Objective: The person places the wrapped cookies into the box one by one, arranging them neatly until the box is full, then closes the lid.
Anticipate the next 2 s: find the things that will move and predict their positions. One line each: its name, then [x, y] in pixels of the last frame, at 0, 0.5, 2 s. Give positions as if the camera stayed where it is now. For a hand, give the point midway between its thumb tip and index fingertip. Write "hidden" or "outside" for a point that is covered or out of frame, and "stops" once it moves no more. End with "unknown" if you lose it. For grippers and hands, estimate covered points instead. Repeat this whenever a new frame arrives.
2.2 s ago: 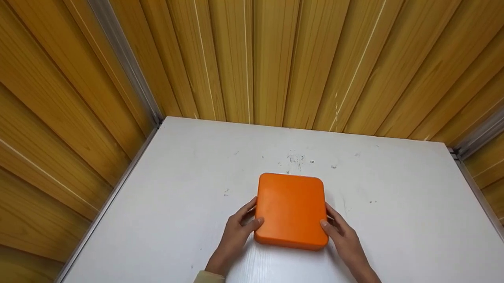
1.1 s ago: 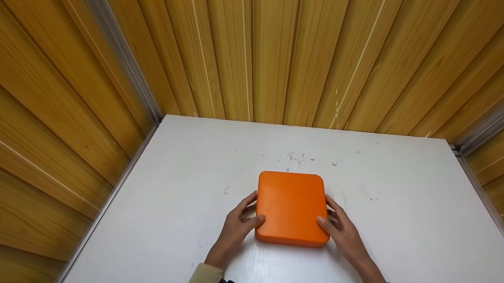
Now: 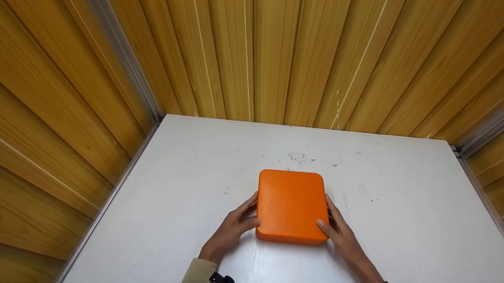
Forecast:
left hand: [263, 209] [264, 208] [269, 174]
right hand: [326, 208] [323, 205] [320, 176]

